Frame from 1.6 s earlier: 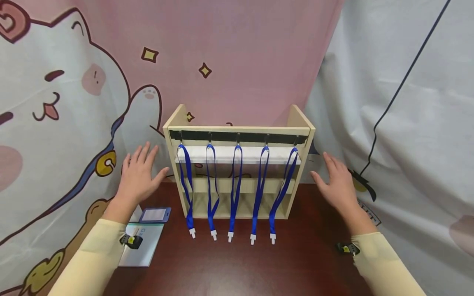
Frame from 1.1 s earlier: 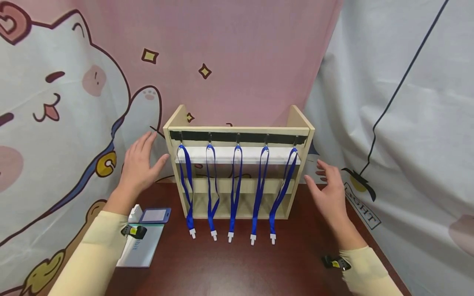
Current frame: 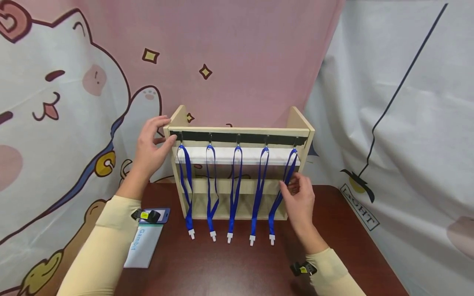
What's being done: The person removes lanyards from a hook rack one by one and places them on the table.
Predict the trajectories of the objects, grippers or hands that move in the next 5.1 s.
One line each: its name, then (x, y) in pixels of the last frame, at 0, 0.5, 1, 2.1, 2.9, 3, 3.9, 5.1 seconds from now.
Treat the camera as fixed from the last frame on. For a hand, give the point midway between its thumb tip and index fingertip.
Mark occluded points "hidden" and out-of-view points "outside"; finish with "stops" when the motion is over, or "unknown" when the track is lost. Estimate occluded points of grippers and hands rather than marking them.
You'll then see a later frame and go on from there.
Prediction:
blue lanyard with white clip: (281, 192) (281, 193) (282, 190) (296, 189) (319, 179) (319, 178) (314, 158) (310, 176)
right hand: (291, 180) (292, 177) (293, 177) (312, 160) (337, 146) (338, 145) (329, 130) (321, 158)

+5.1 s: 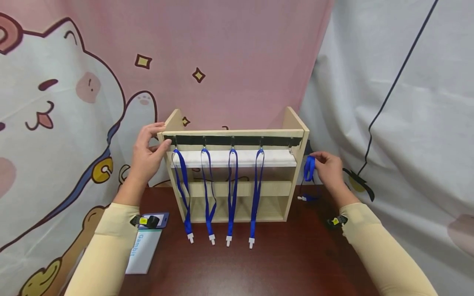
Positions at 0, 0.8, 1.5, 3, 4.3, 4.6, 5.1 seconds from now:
blue lanyard with white clip: (308, 176) (305, 188) (306, 196) (305, 203) stops
right hand: (318, 157) (313, 168) (317, 179) (318, 193) (307, 188) (282, 191) (262, 185)

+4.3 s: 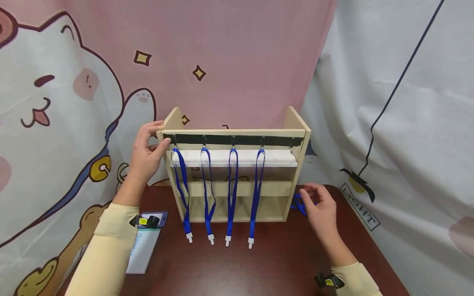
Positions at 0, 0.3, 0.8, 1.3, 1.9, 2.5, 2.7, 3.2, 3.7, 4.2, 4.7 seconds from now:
blue lanyard with white clip: (256, 196) (256, 196) (256, 196) (256, 190) (256, 188) (255, 187) (256, 185) (264, 187) (279, 193) (306, 195) (329, 197)
right hand: (308, 189) (282, 191) (263, 185) (260, 185) (260, 186) (262, 180) (265, 174) (273, 170) (289, 172) (315, 177) (341, 180)

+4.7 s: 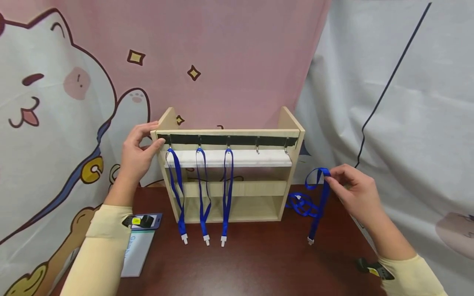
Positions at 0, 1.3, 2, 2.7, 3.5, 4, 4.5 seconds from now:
blue lanyard with white clip: (323, 196) (343, 190) (346, 202) (342, 221) (330, 226) (327, 226) (327, 228)
right hand: (334, 179) (362, 168) (364, 188) (359, 204) (341, 215) (334, 222) (331, 223)

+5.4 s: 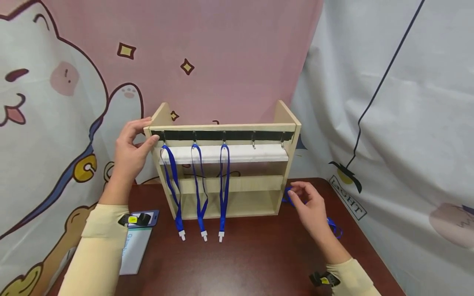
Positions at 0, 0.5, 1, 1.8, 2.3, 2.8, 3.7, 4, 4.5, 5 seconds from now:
blue lanyard with white clip: (224, 192) (224, 192) (224, 192) (222, 185) (218, 191) (233, 192) (270, 198) (286, 194) (303, 195) (313, 191)
right hand: (296, 189) (247, 186) (228, 180) (225, 180) (229, 169) (236, 167) (278, 174) (296, 170) (315, 171) (323, 167)

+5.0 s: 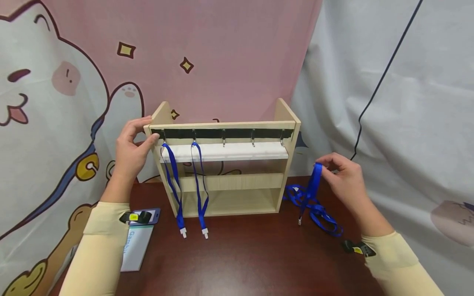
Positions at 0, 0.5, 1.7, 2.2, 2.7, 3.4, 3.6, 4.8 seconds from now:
blue lanyard with white clip: (313, 188) (301, 201) (304, 227) (300, 225) (299, 231) (295, 236) (295, 235) (304, 225)
right hand: (323, 165) (309, 178) (317, 203) (307, 206) (301, 215) (295, 227) (295, 227) (255, 200)

